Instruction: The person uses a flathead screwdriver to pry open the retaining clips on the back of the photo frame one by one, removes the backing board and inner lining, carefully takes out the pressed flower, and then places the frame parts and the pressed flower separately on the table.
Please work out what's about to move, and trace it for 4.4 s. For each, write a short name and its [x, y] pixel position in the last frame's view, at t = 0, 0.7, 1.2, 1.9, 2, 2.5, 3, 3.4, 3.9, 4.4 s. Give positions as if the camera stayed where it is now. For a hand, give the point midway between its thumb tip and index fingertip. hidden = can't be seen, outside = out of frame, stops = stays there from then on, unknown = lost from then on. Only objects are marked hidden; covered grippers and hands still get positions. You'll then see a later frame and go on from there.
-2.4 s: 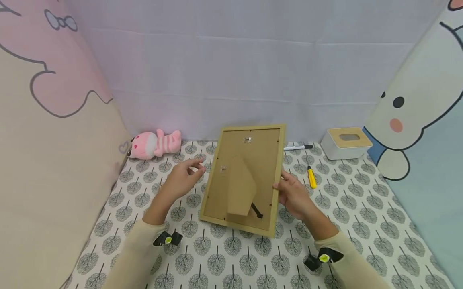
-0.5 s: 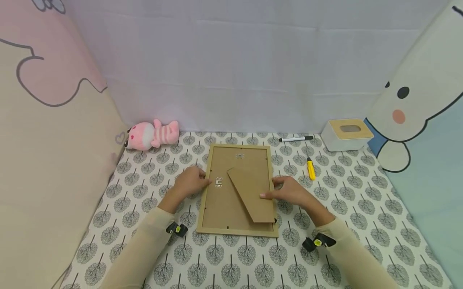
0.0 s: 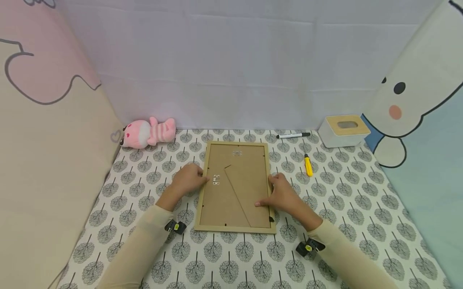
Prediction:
yellow-handled flathead screwdriver: [307, 161] [307, 161] [307, 162] [297, 160] [290, 159] [260, 160] [252, 157] [250, 155] [251, 150] [250, 149]
left hand: [202, 180] [203, 184] [206, 168] [209, 165] [209, 165] [210, 162] [212, 151] stops
right hand: [261, 190] [262, 192] [296, 162] [295, 156] [289, 155] [254, 157] [244, 157] [245, 153] [246, 151] [246, 149]

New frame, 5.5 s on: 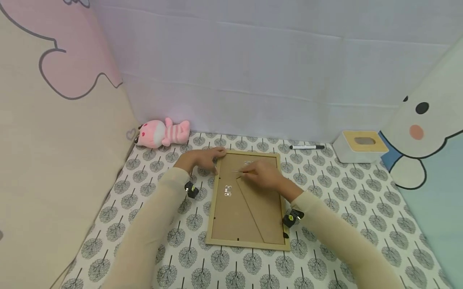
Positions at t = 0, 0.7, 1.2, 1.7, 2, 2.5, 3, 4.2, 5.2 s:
yellow-handled flathead screwdriver: [249, 172] [236, 180] [234, 175] [226, 168] [230, 176] [238, 191] [234, 213] [234, 219] [227, 213]
left hand: [221, 162] [221, 162] [221, 162] [221, 162] [220, 162] [221, 162] [223, 165] [218, 170] [217, 173]
right hand: [240, 172] [229, 180] [227, 177] [226, 170] [225, 173] [231, 192] [228, 216] [228, 221] [224, 215]

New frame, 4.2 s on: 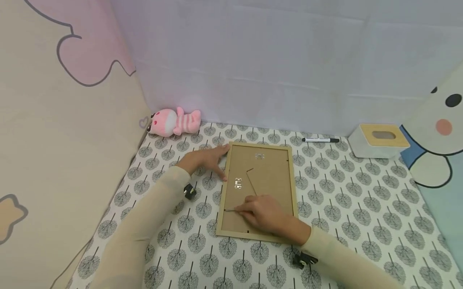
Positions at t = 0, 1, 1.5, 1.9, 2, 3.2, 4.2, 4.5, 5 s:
yellow-handled flathead screwdriver: [242, 210] [234, 204] [248, 210] [259, 215] [263, 219] [268, 225] [297, 192] [296, 179] [293, 176]
left hand: [227, 161] [226, 165] [227, 164] [228, 167] [229, 169] [246, 190] [248, 184] [255, 175] unknown
right hand: [235, 212] [232, 206] [230, 204] [252, 215] [256, 218] [258, 229] [290, 187] [289, 173] [288, 170]

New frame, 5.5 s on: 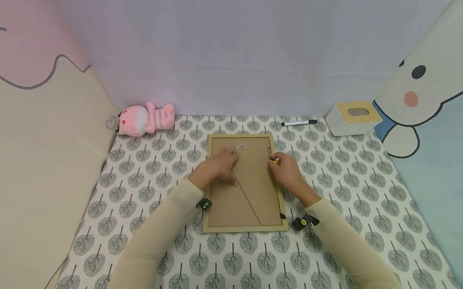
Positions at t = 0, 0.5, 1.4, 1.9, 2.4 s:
yellow-handled flathead screwdriver: [276, 161] [275, 160] [276, 160] [278, 160] [283, 185]
right hand: [268, 159] [270, 158] [271, 158] [273, 158] [276, 175]

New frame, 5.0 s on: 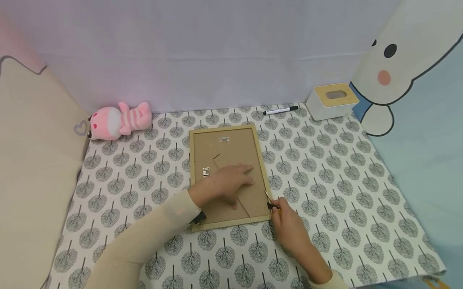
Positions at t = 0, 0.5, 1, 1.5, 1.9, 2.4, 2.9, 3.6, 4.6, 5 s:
yellow-handled flathead screwdriver: [275, 209] [280, 209] [298, 183] [299, 160] stops
left hand: [245, 194] [245, 194] [246, 192] [241, 186] [229, 172] [224, 165] [223, 164] [203, 139] [194, 135] [194, 135]
right hand: [271, 206] [274, 204] [294, 179] [296, 157] [274, 167] [258, 169] [257, 171] [238, 176] stops

